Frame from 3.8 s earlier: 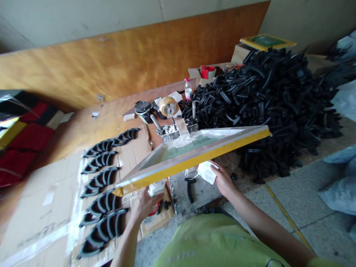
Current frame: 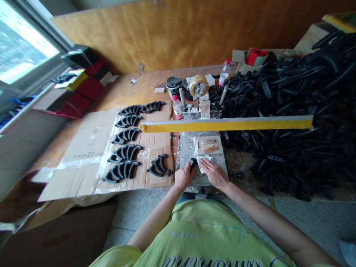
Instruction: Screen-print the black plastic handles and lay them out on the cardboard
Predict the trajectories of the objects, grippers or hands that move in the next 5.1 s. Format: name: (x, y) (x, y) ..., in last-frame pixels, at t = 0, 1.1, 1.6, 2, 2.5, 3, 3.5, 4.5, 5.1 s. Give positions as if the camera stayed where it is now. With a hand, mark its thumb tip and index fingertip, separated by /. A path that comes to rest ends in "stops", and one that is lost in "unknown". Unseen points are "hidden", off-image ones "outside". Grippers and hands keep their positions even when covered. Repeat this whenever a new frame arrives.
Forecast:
yellow-edged screen printing frame: (222, 125) (222, 125) (222, 125) (222, 125) (222, 125) (222, 125) (222, 125) (207, 151) (204, 161)
white tissue: (204, 162) hidden (179, 118) hidden hidden hidden hidden hidden hidden
small wooden squeegee: (205, 109) (205, 109) (205, 109) (205, 109) (205, 109) (205, 109) (205, 109) (205, 109) (201, 135)
black plastic handle: (193, 165) (190, 168) (190, 168) (190, 168) (204, 167) (237, 161) (237, 161) hidden hidden
right hand: (206, 169)/(197, 162) (200, 155)/(202, 153) (217, 170)/(219, 171) (230, 163)/(225, 170) (262, 168)/(256, 167) (270, 138)/(261, 137) (248, 143)/(245, 140) (236, 130)/(230, 128) (206, 136)/(204, 138)

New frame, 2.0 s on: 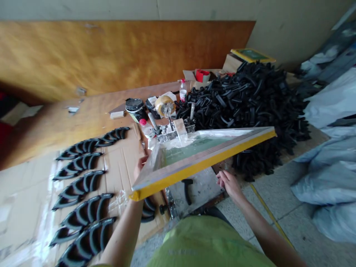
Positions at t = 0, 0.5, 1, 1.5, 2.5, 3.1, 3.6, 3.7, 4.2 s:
yellow-edged screen printing frame: (197, 152) (197, 152) (197, 152) (197, 152) (205, 173) (198, 179) (198, 179) (199, 179) (202, 139)
small wooden squeegee: (180, 128) (180, 128) (180, 128) (180, 128) (180, 128) (187, 155) (197, 170) (195, 166) (194, 145)
black plastic handle: (187, 191) (198, 184) (221, 164) (221, 164) hidden hidden hidden hidden hidden
black plastic handle: hidden hidden hidden (234, 145) hidden hidden hidden hidden (198, 166)
right hand: (220, 171)/(218, 179) (242, 164)/(238, 164) (239, 138)/(232, 138) (227, 147)/(223, 145) (214, 139)/(208, 138) (190, 153)/(189, 154) (196, 162)/(192, 166) (192, 161)/(187, 161) unknown

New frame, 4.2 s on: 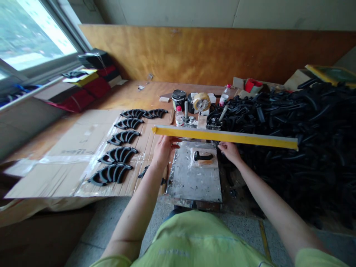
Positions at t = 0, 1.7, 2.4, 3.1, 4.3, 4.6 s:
yellow-edged screen printing frame: (218, 136) (216, 133) (205, 162) (199, 173) (220, 138) (220, 134)
small wooden squeegee: (202, 122) (202, 122) (202, 122) (199, 151) (204, 121) (204, 121)
black plastic handle: (203, 156) hidden (142, 173) stops
black plastic handle: hidden (210, 156) hidden hidden (203, 156) (199, 156)

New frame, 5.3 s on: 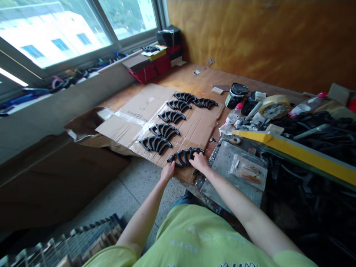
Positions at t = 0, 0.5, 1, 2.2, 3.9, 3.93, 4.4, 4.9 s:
yellow-edged screen printing frame: (289, 150) (289, 150) (289, 150) (289, 150) (289, 150) (289, 150) (289, 150) (253, 179)
nested bunch of black handles: (186, 156) (183, 156) (183, 154) (199, 107) (205, 112) stops
black plastic handle: hidden hidden hidden hidden (325, 204) (329, 205) (248, 170) hidden
left hand: (175, 160)/(176, 168) (175, 161)/(176, 169) (180, 164)/(179, 163) (189, 141)/(191, 137) (199, 152)/(198, 151) (199, 152)/(198, 151) (224, 138)/(223, 137) (232, 148)/(232, 152)
right hand: (191, 160)/(194, 156) (193, 162)/(194, 156) (195, 160)/(193, 155) (196, 117)/(199, 115) (321, 200)/(321, 197) (324, 200)/(323, 197) (249, 174)/(244, 169) (302, 177)/(292, 168)

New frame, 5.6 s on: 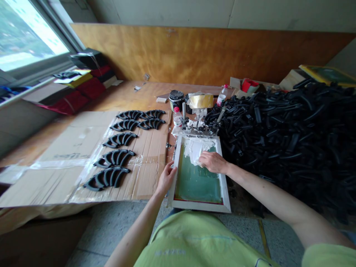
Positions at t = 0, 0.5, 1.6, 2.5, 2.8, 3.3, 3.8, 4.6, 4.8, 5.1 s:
yellow-edged screen printing frame: (199, 174) (199, 174) (192, 143) (208, 148) (200, 173) (199, 173) (200, 175) (210, 141) stops
small wooden squeegee: (202, 158) (200, 140) (210, 128) (210, 128) (210, 128) (202, 157) (201, 147) (202, 125) stops
black plastic handle: hidden hidden hidden (202, 160) hidden hidden hidden (189, 168) (159, 170) (151, 172)
right hand: (202, 161)/(201, 164) (199, 146)/(196, 138) (250, 164)/(245, 165) (210, 160)/(206, 157) (219, 138)/(219, 129) (203, 161)/(202, 164) (198, 153)/(194, 149) (195, 173)/(193, 170) (227, 159)/(220, 156) (246, 143)/(248, 141)

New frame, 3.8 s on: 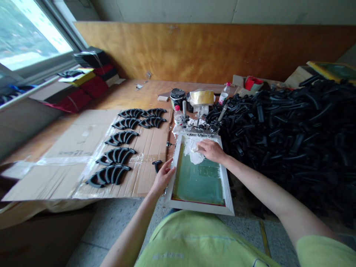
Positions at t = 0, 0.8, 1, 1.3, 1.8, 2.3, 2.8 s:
yellow-edged screen printing frame: (199, 174) (208, 141) (208, 141) (208, 141) (208, 141) (212, 140) (202, 171)
small wooden squeegee: (200, 147) (202, 124) stops
black plastic handle: hidden (188, 167) (158, 169) (150, 171) stops
left hand: (176, 167)/(173, 160) (189, 169)/(196, 173) (161, 172)/(165, 180) (153, 171)/(152, 181) (147, 176)/(149, 183) (165, 135)/(169, 141) (168, 155)/(174, 157)
right hand: (198, 153)/(194, 148) (194, 172)/(193, 170) (227, 159)/(220, 156) (248, 143)/(250, 141) (259, 146)/(260, 144) (205, 155)/(209, 155) (228, 143)/(227, 139)

